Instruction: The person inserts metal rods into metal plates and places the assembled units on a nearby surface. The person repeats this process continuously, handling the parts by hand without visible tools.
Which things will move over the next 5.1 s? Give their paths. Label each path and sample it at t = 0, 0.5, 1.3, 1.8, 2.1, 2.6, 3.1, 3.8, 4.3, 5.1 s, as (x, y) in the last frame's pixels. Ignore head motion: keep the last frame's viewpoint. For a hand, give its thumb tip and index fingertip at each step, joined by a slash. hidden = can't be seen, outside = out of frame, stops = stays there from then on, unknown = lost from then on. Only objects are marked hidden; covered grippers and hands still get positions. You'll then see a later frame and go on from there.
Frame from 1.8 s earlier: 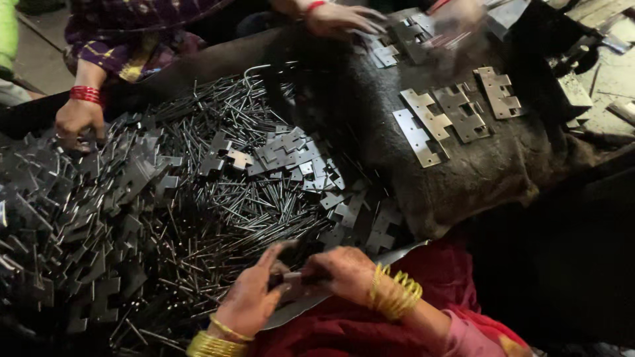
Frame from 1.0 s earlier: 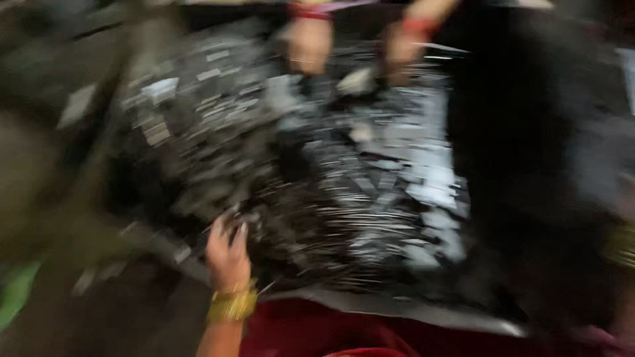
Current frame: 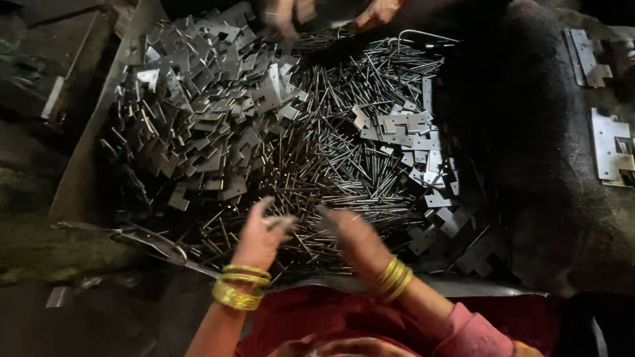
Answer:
notched steel hinge plate: (281, 222) (359, 198) (499, 248) (414, 220) (397, 218) (472, 194) (610, 170) stops
thin steel rod: hidden (282, 192) (543, 230) (420, 234) hidden hidden hidden hidden hidden hidden
left hand: (288, 222)/(274, 197) (283, 194)/(277, 175) (436, 198)/(428, 172) (392, 240)/(389, 206) (384, 235)/(380, 219) (416, 197)/(417, 175) (455, 224)/(427, 185) (405, 179)/(388, 139) (455, 223)/(434, 173) (402, 137)/(391, 112)
right hand: (336, 224)/(324, 206) (364, 200)/(361, 198) (516, 244)/(513, 232) (444, 215)/(419, 209) (401, 213)/(399, 209) (493, 209)/(496, 195) (580, 208)/outside (540, 251)/(541, 242) stops

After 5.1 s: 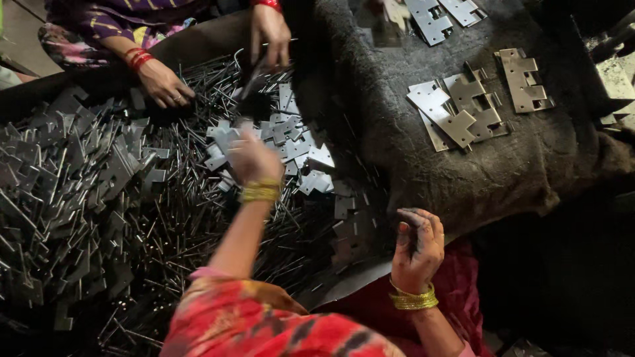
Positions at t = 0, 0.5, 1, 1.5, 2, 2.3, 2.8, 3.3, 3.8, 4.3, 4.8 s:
left hand: (274, 154)/(254, 135) (270, 144)/(249, 126) (335, 167)/(304, 152) (332, 167)/(303, 153) (332, 187)/(318, 164) (355, 180)/(349, 157) (295, 177)/(280, 176) (380, 207)/(342, 186) (387, 206)/(361, 192) (330, 203)/(301, 172) (355, 149)/(351, 129)

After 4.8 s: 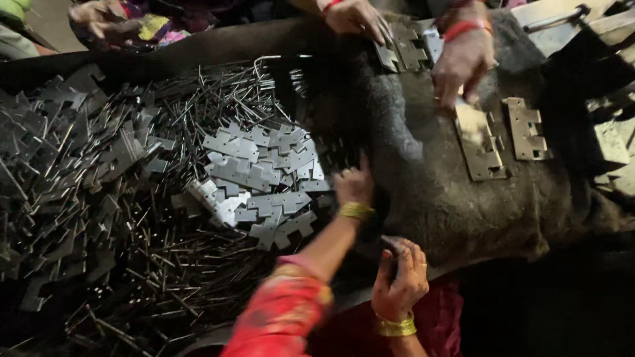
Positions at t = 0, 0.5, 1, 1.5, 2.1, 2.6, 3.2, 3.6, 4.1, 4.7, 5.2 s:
bunch of dark hinge plates: hidden hidden (79, 175) (79, 175) (53, 175) (50, 198) (110, 249) (77, 282) stops
notched steel hinge plate: hidden hidden hidden hidden hidden hidden hidden (53, 295) (237, 284) (239, 298) (299, 250)
left hand: (357, 170)/(356, 150) (361, 173)/(355, 166) (261, 211)/(273, 225) (233, 241)/(227, 234) (55, 228)/outside (38, 242)/outside (117, 297)/(116, 257) (90, 284)/(73, 262) (226, 263)/(233, 250) (236, 223)/(236, 215) (230, 206)/(230, 204)
right hand: (387, 247)/(388, 238) (388, 248)/(386, 242) (411, 192)/(414, 188) (364, 187)/(365, 173) (62, 164)/(89, 154) (52, 179)/(80, 167) (177, 235)/(177, 228) (241, 256)/(236, 248) (266, 281)/(262, 255) (256, 292)/(247, 287) (301, 235)/(297, 233)

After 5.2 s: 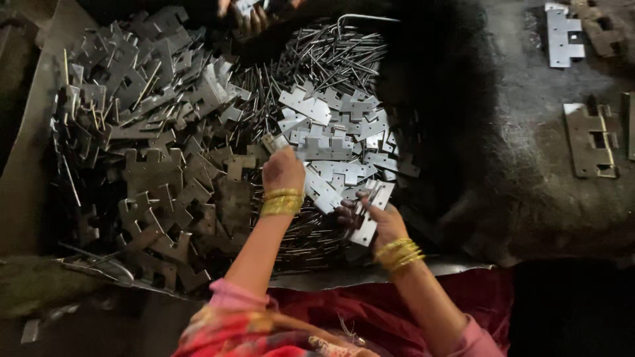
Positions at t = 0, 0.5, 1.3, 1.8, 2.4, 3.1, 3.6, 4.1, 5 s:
notched steel hinge plate: (370, 212) (355, 213) (562, 146) (541, 154) stops
thin steel rod: (363, 209) (343, 212) hidden hidden hidden hidden hidden hidden hidden
notched steel hinge plate: hidden hidden (219, 179) (336, 219) (357, 219) (372, 219) (357, 213) (321, 254) (589, 130)
left hand: (299, 161)/(297, 158) (338, 223)/(325, 210) (222, 207)/(220, 176) (328, 214)/(320, 198) (321, 203)/(316, 187) (314, 199)/(291, 180) (337, 214)/(334, 203) (307, 251)/(307, 228) (236, 184)/(228, 194)
right hand: (368, 199)/(362, 197) (354, 203)/(350, 198) (544, 157)/(587, 151) (357, 221)/(355, 211) (356, 234)/(361, 233) (374, 201)/(372, 198) (379, 192)/(367, 196) (340, 231)/(339, 209) (527, 147)/(561, 138)

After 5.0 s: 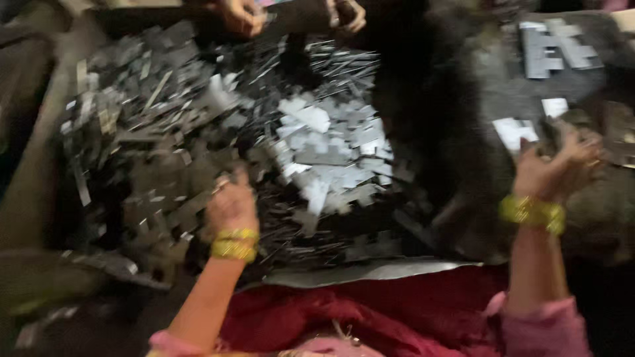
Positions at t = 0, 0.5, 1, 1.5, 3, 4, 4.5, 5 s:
notched steel hinge plate: hidden (231, 181) (317, 187) (338, 203) (420, 205) (377, 212) (354, 227) (518, 146)
left hand: (240, 180)/(232, 189) (251, 209)/(248, 165) (326, 184)/(321, 153) (344, 201)/(331, 171) (335, 228)/(333, 219) (362, 212)/(349, 200) (332, 219)/(327, 203) (331, 200)/(335, 186)
right hand: (514, 146)/(545, 138) (322, 231)/(318, 222) (361, 211)/(367, 191) (361, 224)/(359, 195) (413, 191)/(412, 193) (383, 202)/(374, 201) (384, 231)/(380, 216) (404, 194)/(418, 162)

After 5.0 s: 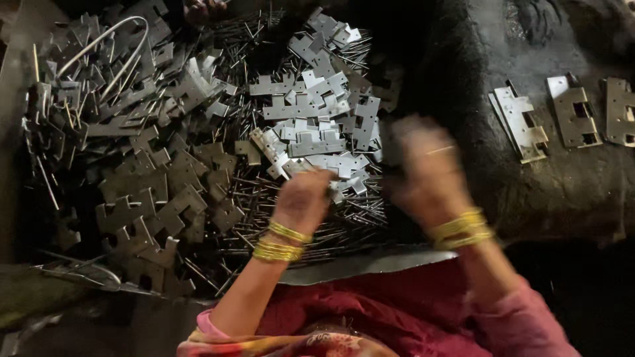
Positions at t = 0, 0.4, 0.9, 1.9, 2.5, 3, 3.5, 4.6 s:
notched steel hinge plate: hidden (373, 188) (366, 174) (328, 219) (535, 122) (533, 134) (533, 134) hidden
notched steel hinge plate: hidden hidden hidden hidden (232, 170) (304, 187) (378, 193) (380, 184)
left hand: (326, 189)/(329, 175) (303, 190)/(291, 179) (304, 216)/(290, 190) (316, 228)/(315, 213) (243, 186)/(229, 166) (294, 183)/(293, 175) (335, 206)/(338, 202) (275, 174)/(273, 161)
right hand: (401, 179)/(416, 145) (376, 187)/(373, 175) (365, 184)/(361, 180) (340, 196)/(344, 171) (511, 127)/(559, 110) (343, 182)/(338, 163) (380, 196)/(382, 185) (375, 172)/(370, 171)

